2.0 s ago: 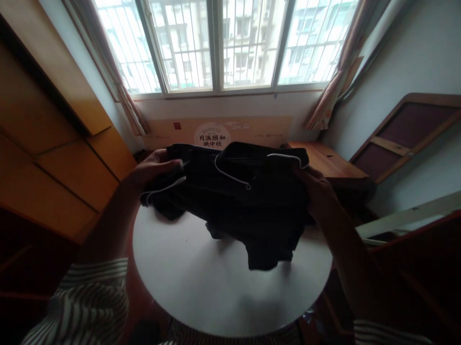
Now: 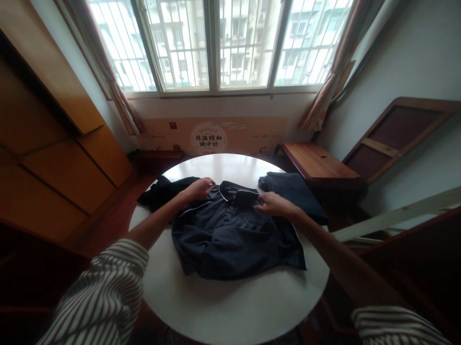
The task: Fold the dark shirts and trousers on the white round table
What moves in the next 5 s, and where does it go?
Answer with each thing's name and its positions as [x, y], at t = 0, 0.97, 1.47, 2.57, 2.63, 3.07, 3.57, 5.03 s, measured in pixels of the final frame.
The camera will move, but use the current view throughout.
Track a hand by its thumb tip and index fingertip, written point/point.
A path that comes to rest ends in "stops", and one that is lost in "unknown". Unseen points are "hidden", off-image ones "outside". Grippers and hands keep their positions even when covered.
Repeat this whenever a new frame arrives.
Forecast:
dark grey polo shirt with white trim: [232, 235] [230, 201] [226, 184] [231, 188] [230, 188] [233, 193] [236, 195] [228, 213]
left hand: [216, 185]/[215, 181] [186, 163]/[187, 161] [215, 203]/[220, 194] [226, 193]/[219, 192] [227, 194]/[218, 191] [196, 183]/[192, 181] unknown

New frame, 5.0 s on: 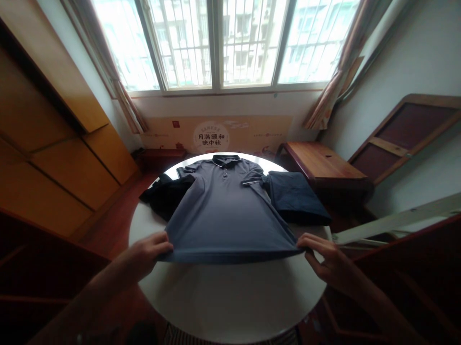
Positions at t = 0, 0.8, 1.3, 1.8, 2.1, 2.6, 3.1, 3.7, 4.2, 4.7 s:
dark grey polo shirt with white trim: [228, 211] [231, 219] [231, 218] [231, 217] [230, 213] [231, 212] [233, 215] [232, 228] stops
crumpled black garment: [166, 195] [166, 195] [166, 195] [166, 195] [166, 195] [166, 195] [166, 195] [166, 195] [167, 195] [132, 203]
left hand: [158, 251]/[174, 254] [230, 219]/[232, 206] [230, 218]/[232, 206] [230, 218]/[233, 209] [236, 258]/[233, 247] [194, 257]/[206, 255] [170, 253]/[183, 251] [172, 239]/[176, 239] [166, 184]/[161, 182] [145, 202]/[137, 197]

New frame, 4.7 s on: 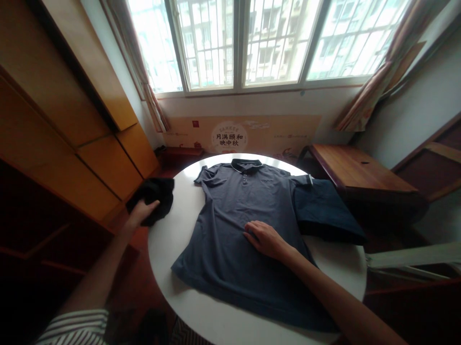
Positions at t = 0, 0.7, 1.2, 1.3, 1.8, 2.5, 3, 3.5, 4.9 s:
dark grey polo shirt with white trim: [246, 232] [246, 232] [245, 228] [245, 228] [243, 228] [243, 223] [242, 221] [243, 233] [242, 229]
crumpled black garment: [153, 198] [176, 204] stops
left hand: [163, 198]/[157, 192] [180, 189]/[178, 178] [203, 174]/[199, 176] [200, 171]/[197, 173] [207, 176]/[207, 173] [204, 286]/[214, 271] [181, 268]/[202, 263] [175, 290]/[187, 287] [215, 168]/[211, 165]
right hand: [245, 234]/[246, 234] [246, 234]/[245, 234] [246, 234]/[246, 235] [246, 234]/[246, 235] [238, 275]/[239, 247] [277, 281]/[257, 270] [303, 291]/[282, 278] [334, 321]/[318, 324] [257, 171]/[262, 166]

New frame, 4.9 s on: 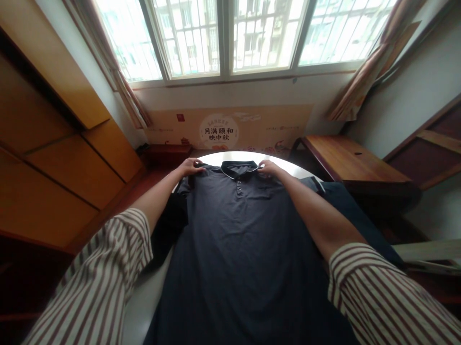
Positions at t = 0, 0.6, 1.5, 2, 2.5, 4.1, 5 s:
left hand: [204, 172]/[200, 168] [197, 169]/[190, 170] [235, 176]/[228, 168] [235, 176]/[227, 167] [233, 175]/[227, 167] [270, 183]/[269, 176] [279, 199]/[277, 189]
right hand: [255, 173]/[259, 166] [262, 169]/[261, 162] [281, 174]/[290, 172] unknown

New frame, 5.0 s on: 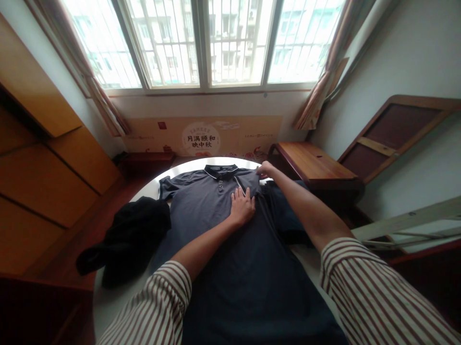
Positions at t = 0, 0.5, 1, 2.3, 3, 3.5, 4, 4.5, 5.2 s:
dark grey polo shirt with white trim: [229, 247] [229, 250] [227, 248] [226, 247] [224, 246] [224, 246] [223, 245] [225, 252] [225, 258]
left hand: [255, 198]/[253, 190] [267, 198]/[265, 189] [274, 211]/[274, 195] [242, 192]/[248, 190] [170, 181]/[164, 177] [188, 178]/[187, 180] [181, 176]/[180, 175] [205, 226]/[202, 229] outside

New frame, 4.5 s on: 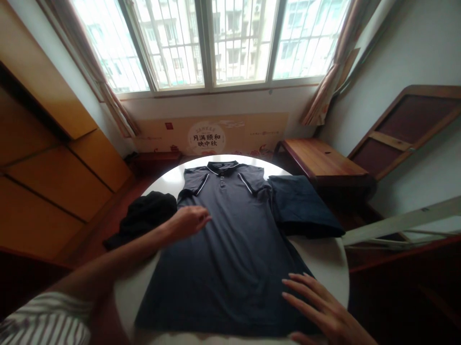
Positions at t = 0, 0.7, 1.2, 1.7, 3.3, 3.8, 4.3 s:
dark grey polo shirt with white trim: [227, 240] [227, 245] [226, 243] [225, 244] [225, 253] [227, 211] [226, 193]
left hand: [208, 216]/[206, 219] [163, 314]/[175, 314] [144, 322]/[166, 303] [130, 307]/[135, 311] outside/[93, 335] [134, 190]/[137, 194] [179, 161]/[180, 172]
right hand: [294, 330]/[279, 295] [316, 327]/[291, 311] [323, 324]/[303, 310] [325, 326]/[301, 315] unknown

